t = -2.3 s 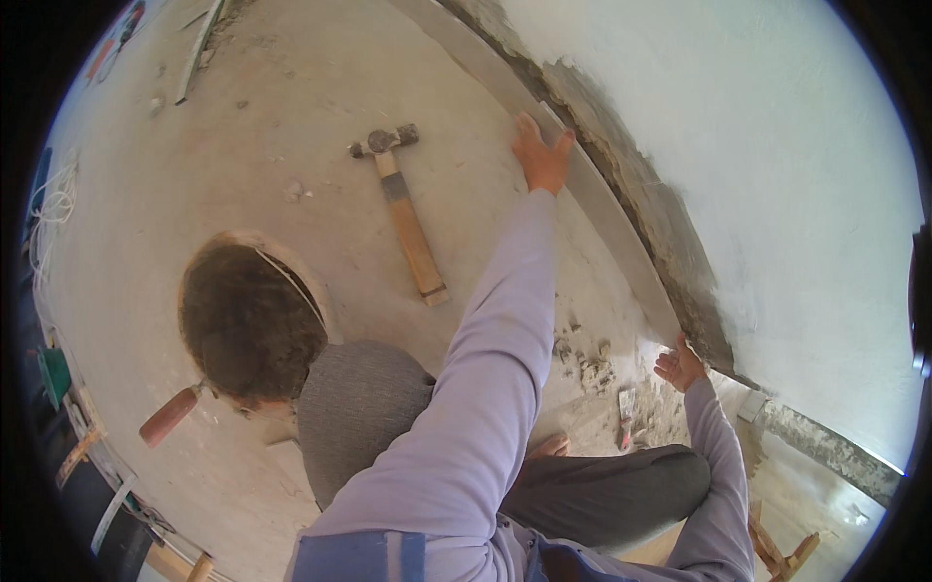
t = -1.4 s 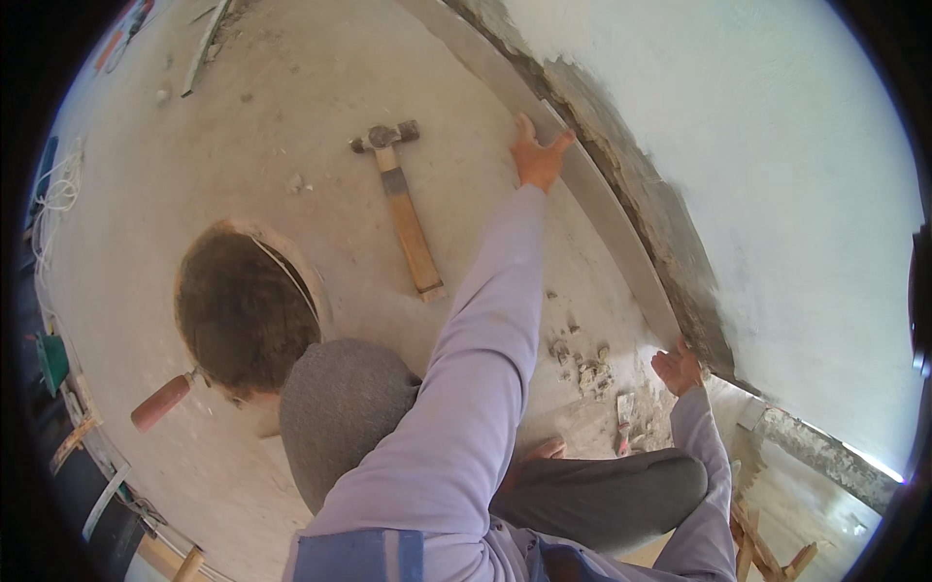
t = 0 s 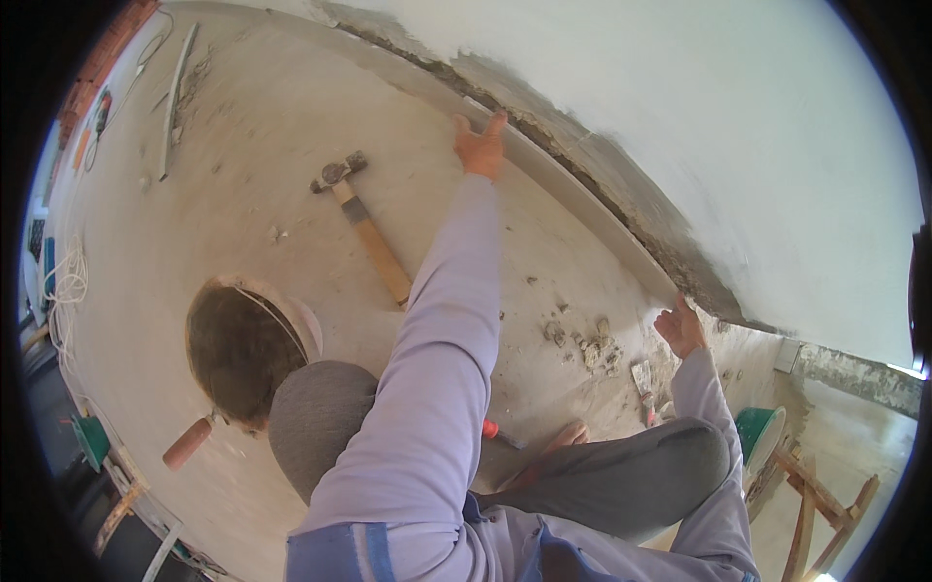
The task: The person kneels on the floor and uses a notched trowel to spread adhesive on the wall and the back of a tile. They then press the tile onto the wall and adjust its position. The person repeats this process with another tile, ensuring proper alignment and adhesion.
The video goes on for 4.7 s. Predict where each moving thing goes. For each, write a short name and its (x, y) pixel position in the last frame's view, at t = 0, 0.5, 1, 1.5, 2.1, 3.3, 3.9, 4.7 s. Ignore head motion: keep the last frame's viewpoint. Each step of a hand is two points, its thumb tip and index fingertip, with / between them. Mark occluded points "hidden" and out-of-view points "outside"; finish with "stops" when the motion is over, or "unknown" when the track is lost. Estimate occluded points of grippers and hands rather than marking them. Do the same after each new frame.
long beige tile strip: (582, 196) (578, 205) (562, 260) (538, 307) (534, 318) stops
left hand: (503, 113)/(460, 118) (500, 120)/(451, 120) (482, 155)/(431, 138) (430, 183)/(399, 179) (444, 169)/(437, 163) outside outside outside
right hand: (681, 293)/(672, 308) (672, 307)/(674, 307) (654, 347)/(653, 353) (629, 365)/(627, 384) (650, 396)/(648, 382) (698, 525)/(681, 500) unknown

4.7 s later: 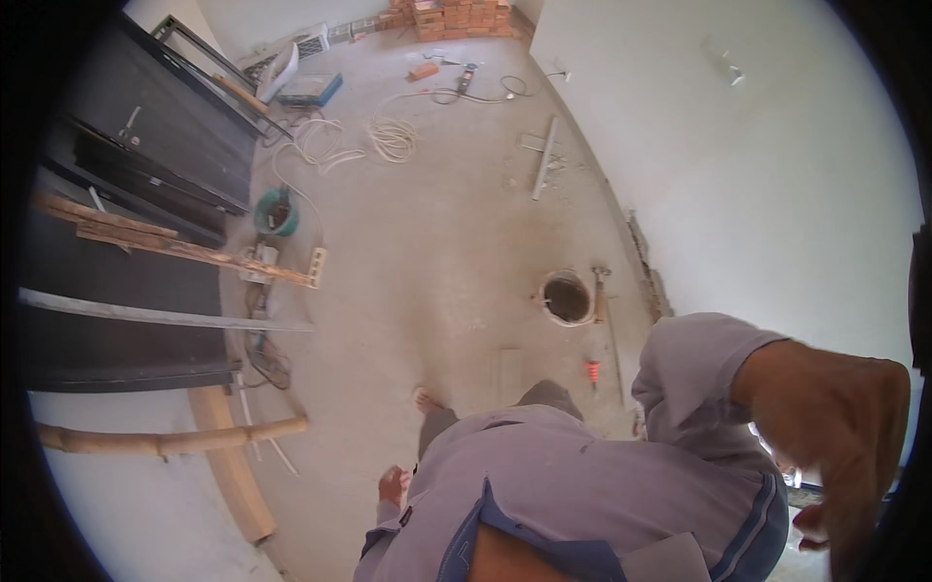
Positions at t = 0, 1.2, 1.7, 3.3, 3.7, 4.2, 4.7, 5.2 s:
long beige tile strip: hidden hidden hidden (232, 292) (232, 292) (239, 303) (216, 288) (179, 170)
left hand: (396, 467)/(397, 463) (384, 381)/(391, 383) (361, 365)/(367, 368) (256, 282)/(257, 287) (252, 282)/(253, 289) (252, 281)/(252, 290) (270, 276)/(271, 286) (269, 333)/(271, 332)

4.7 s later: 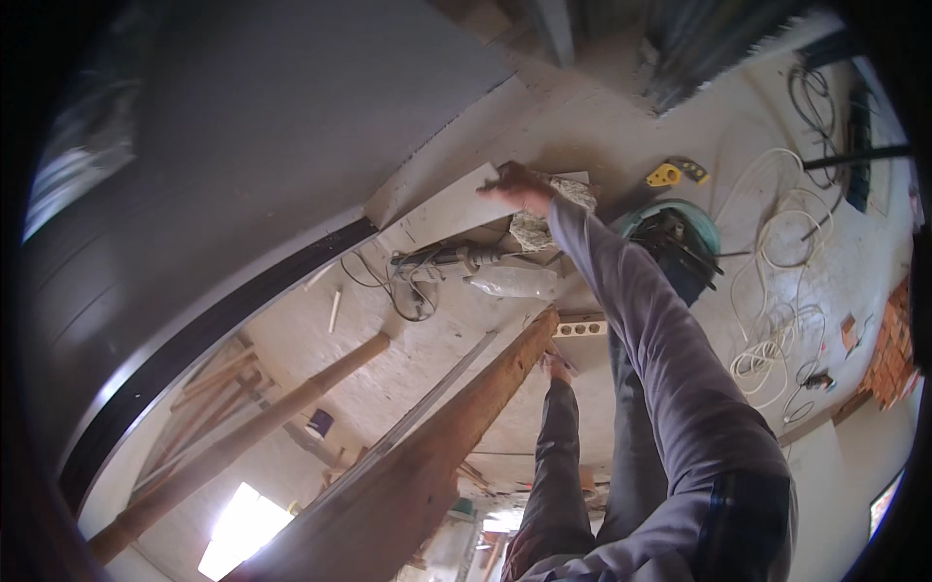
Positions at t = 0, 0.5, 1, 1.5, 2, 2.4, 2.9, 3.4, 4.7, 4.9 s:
long beige tile strip: (444, 211) outside outside outside outside outside outside outside (396, 564) (407, 570)
left hand: (524, 434)/(512, 412) (448, 483)/(450, 471) outside/(612, 579) outside (508, 567)/(505, 563) (496, 576)/(494, 572) (486, 572)/(500, 558) (475, 564)/(475, 562) (402, 542)/(405, 539) (408, 549)/(410, 545)
right hand: (474, 192)/(488, 189) (719, 535)/(727, 506) outside outside outside outside outside (361, 528)/(363, 522) (386, 509)/(386, 507) (400, 529)/(399, 521)

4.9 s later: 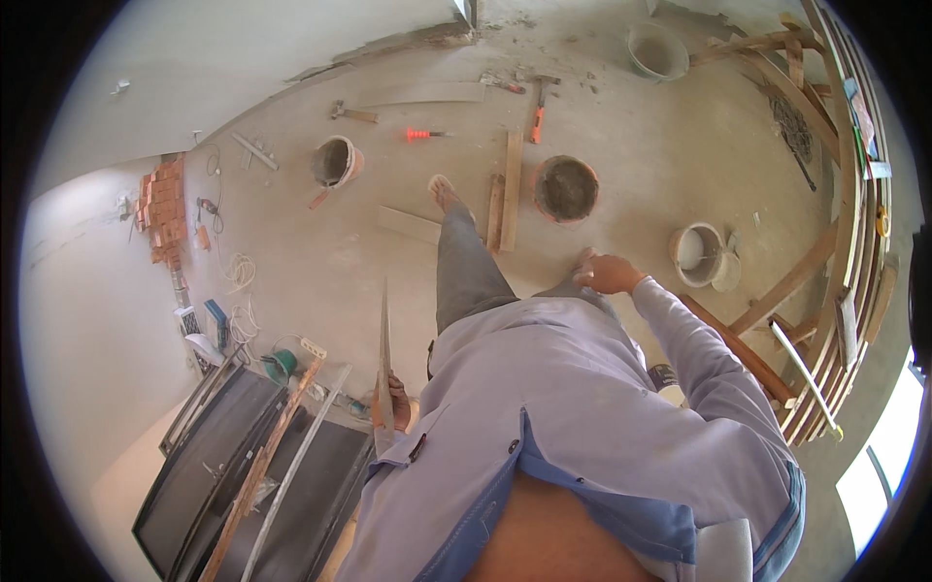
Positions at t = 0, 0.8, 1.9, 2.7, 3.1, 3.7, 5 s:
long beige tile strip: (384, 371) (342, 112) (397, 71) (403, 57) (399, 58) (399, 58) (457, 43)
left hand: (378, 381)/(389, 371) (364, 139)/(335, 140) (362, 98)/(366, 98) (365, 63)/(360, 75) (362, 59)/(362, 70) (362, 60)/(362, 67) (417, 35)/(416, 32)
right hand: (577, 281)/(589, 278) (343, 95)/(368, 105) (433, 57)/(438, 53) (422, 57)/(427, 50) (421, 56)/(426, 51) (423, 56)/(427, 49) (499, 47)/(508, 43)

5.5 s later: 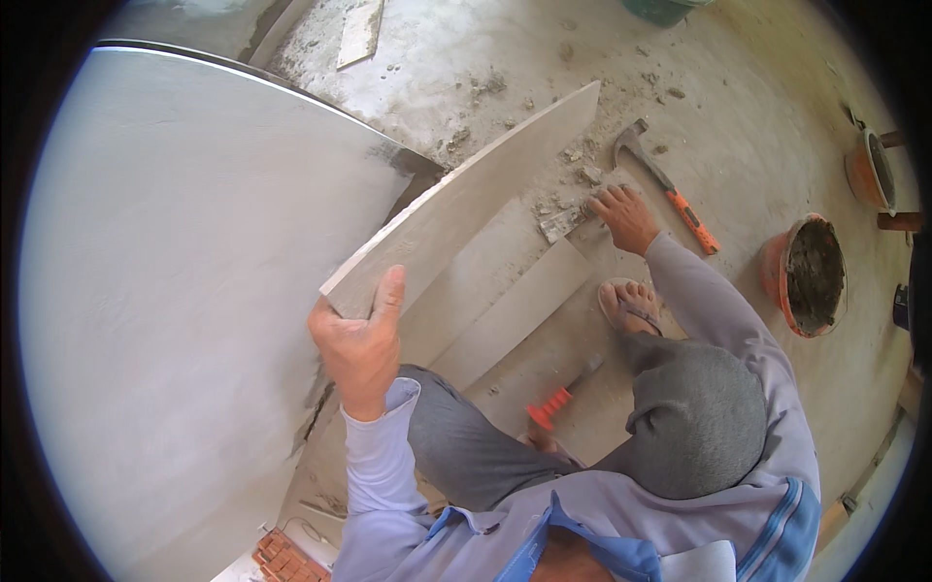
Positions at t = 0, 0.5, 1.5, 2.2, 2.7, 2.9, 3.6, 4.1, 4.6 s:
long beige tile strip: (459, 204) (468, 217) (519, 225) (474, 250) (415, 299) (409, 299) (399, 286) (406, 280) (410, 280)
putty knife with red and black handle: (571, 218) (630, 248) (609, 156) (597, 75) (487, 139) (484, 135) (499, 160) (486, 144) (477, 163)
left hand: (396, 269)/(376, 261) (427, 281)/(412, 268) (477, 317)/(464, 308) (402, 340)/(387, 331) (363, 382)/(351, 383) (360, 378)/(347, 374) (362, 347)/(357, 343) (383, 369)/(360, 350) (384, 347)/(378, 362)
right hand: (611, 219)/(596, 205) (683, 271)/(674, 244) (601, 192)/(580, 167) (590, 114)/(584, 104) (479, 193)/(479, 181) (474, 187)/(475, 175) (478, 173)/(479, 154) (476, 187)/(475, 162) (456, 205)/(464, 179)

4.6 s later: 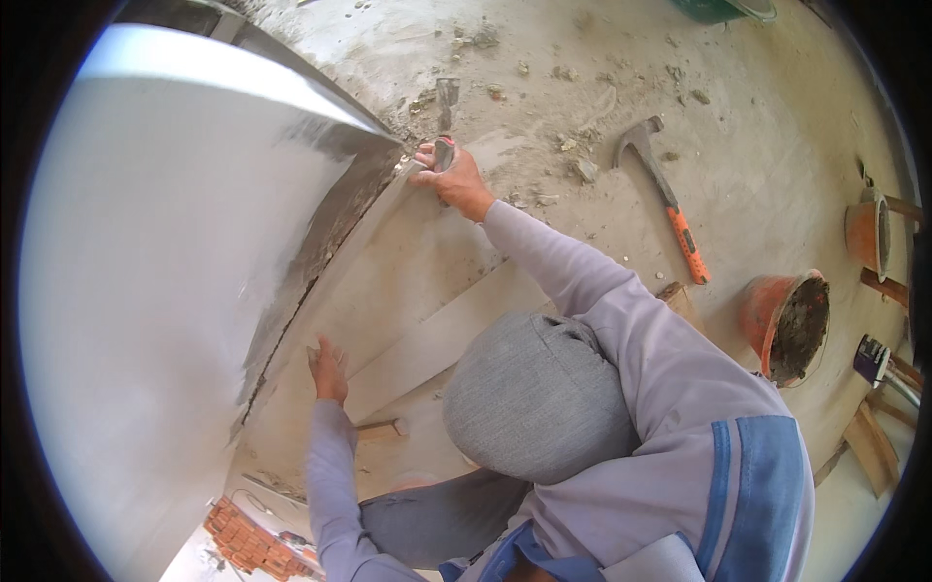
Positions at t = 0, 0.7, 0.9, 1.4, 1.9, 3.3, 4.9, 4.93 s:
long beige tile strip: (349, 262) (350, 256) (351, 266) (402, 282) (412, 307) (398, 326) (389, 339) (391, 341)
putty knife with red and black handle: (446, 128) (434, 132) (440, 136) (517, 172) (566, 162) (579, 161) (561, 260) (582, 255)
left hand: (319, 336)/(313, 346) (294, 320)/(315, 328) (288, 327)/(322, 330) (356, 320)/(311, 314) (357, 331)/(377, 330) (308, 361)/(317, 345) (331, 400)/(339, 357) (332, 402)/(339, 362)
right hand: (412, 181)/(426, 147) (411, 183)/(424, 154) (419, 189)/(432, 171) (496, 225)/(496, 209) (541, 207)/(557, 199) (554, 211)/(566, 200) (588, 275)/(591, 266) (596, 266)/(599, 256)

